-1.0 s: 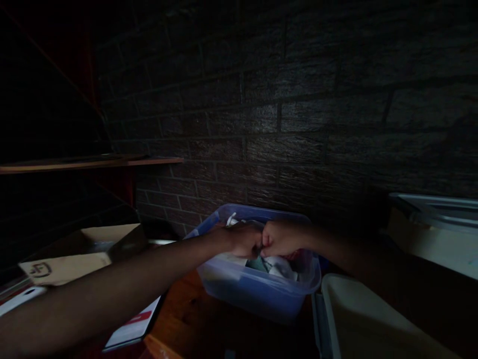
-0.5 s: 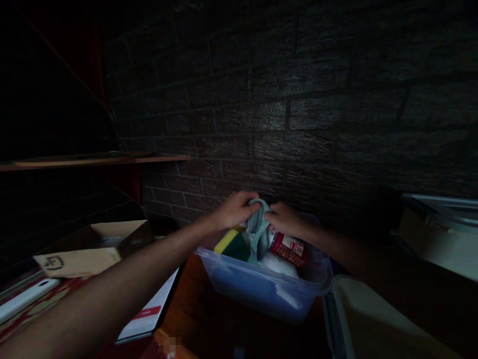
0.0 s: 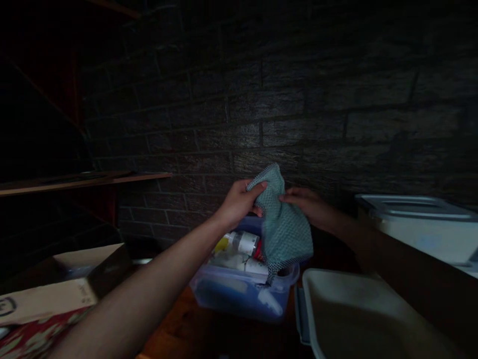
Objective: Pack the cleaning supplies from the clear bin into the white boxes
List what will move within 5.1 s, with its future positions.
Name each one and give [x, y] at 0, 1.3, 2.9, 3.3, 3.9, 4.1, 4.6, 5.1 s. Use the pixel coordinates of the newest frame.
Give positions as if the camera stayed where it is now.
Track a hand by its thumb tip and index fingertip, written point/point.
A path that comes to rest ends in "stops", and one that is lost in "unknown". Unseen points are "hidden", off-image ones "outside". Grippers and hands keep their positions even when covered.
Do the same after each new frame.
teal cleaning cloth: [282, 224] [379, 252] [378, 236] [408, 265] [415, 264] [427, 254] [432, 278] [368, 249]
left hand: [270, 185]/[270, 193] [309, 205]/[308, 221] [342, 180]/[338, 194] [424, 203]/[416, 224] [365, 261]/[362, 310] [346, 240]/[376, 302] [348, 232]/[350, 237] [363, 210]/[351, 213]

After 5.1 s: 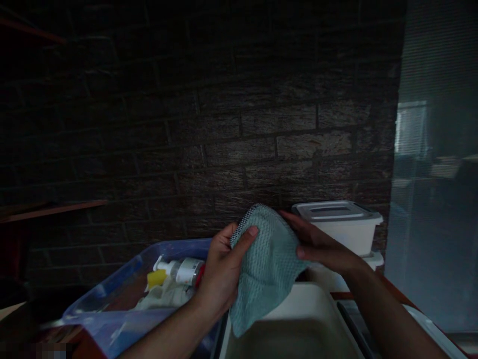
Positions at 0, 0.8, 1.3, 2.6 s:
teal cleaning cloth: [265, 264] [278, 265] [285, 283] [296, 328]
left hand: [256, 228]/[254, 231] [235, 226]/[233, 230] [252, 245]/[246, 225] [278, 318]/[269, 306]
right hand: [299, 257]/[282, 220] [306, 228]/[306, 235] [306, 246]/[295, 227] [316, 312]/[319, 307]

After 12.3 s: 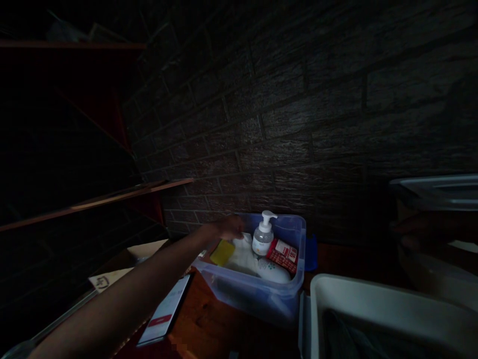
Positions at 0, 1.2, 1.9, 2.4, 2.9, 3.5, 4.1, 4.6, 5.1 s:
pair of white gloves: hidden [238, 222] [242, 214] [265, 191] [467, 241] [457, 270] [424, 278] [454, 288] [467, 296]

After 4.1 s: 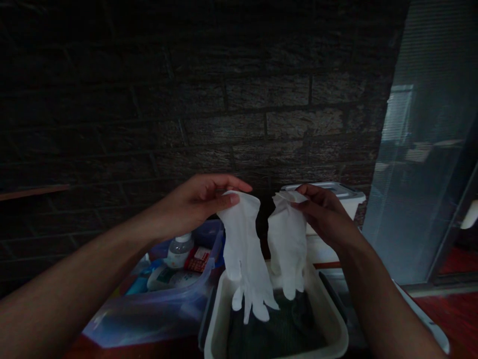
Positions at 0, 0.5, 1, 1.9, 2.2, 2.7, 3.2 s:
pair of white gloves: [265, 249] [274, 251] [278, 253] [274, 223] [267, 227] [260, 264] [277, 282]
left hand: [245, 199]/[254, 192] [271, 196]/[271, 195] [278, 199]/[272, 194] [261, 220]/[258, 221] [254, 229]/[252, 230] [281, 286]/[277, 263] [278, 295]/[277, 257]
right hand: [292, 204]/[297, 200] [283, 202]/[275, 205] [295, 187]/[270, 204] [313, 204]/[302, 205] [288, 212]/[275, 197] [247, 244]/[250, 254] [278, 235]/[279, 240]

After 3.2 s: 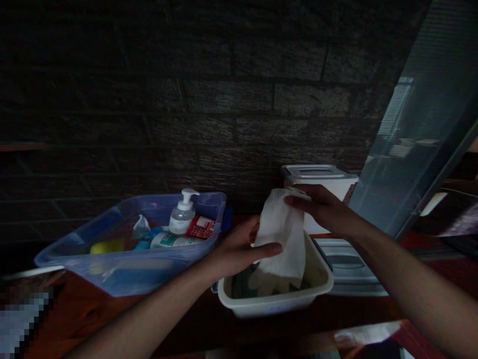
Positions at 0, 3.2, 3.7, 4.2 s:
pair of white gloves: [281, 239] hidden [267, 258] [271, 270]
left hand: [283, 248]/[280, 222] [253, 287]/[257, 289] [254, 287]/[261, 287] [253, 287]/[262, 272]

